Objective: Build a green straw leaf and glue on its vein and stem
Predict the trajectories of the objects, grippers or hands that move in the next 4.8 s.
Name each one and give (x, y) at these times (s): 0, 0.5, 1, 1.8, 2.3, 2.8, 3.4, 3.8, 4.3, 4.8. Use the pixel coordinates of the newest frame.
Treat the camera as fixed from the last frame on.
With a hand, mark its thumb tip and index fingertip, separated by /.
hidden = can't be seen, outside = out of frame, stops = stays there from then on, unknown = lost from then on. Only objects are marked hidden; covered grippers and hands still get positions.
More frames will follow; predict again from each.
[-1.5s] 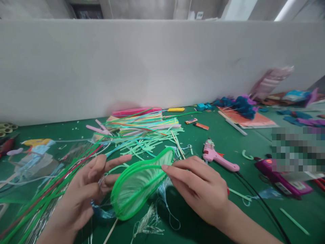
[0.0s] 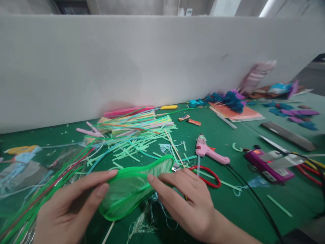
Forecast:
right hand: (162, 186)/(150, 177) (166, 189)/(151, 178) (171, 192)/(155, 178) (170, 185)/(155, 174) (169, 185)/(154, 175) (167, 186)/(153, 176) (167, 184)/(153, 175) (167, 184)/(153, 176) stops

